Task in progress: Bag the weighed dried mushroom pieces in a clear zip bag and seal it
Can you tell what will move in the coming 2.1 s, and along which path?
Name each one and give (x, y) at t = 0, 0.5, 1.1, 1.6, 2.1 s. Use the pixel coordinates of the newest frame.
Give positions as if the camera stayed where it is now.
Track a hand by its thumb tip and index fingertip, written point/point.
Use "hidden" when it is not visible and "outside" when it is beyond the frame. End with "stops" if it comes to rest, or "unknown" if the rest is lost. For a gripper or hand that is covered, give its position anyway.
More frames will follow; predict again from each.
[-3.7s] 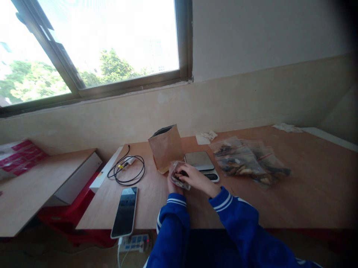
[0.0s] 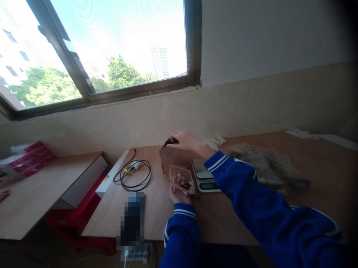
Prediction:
small dark dried mushroom piece: (197, 198) (197, 198) (188, 162) (178, 126) (173, 132)
right hand: (168, 145)/(173, 142) (176, 141)/(176, 139) (198, 197)/(188, 192) (181, 129)/(177, 123) (175, 132)/(169, 133)

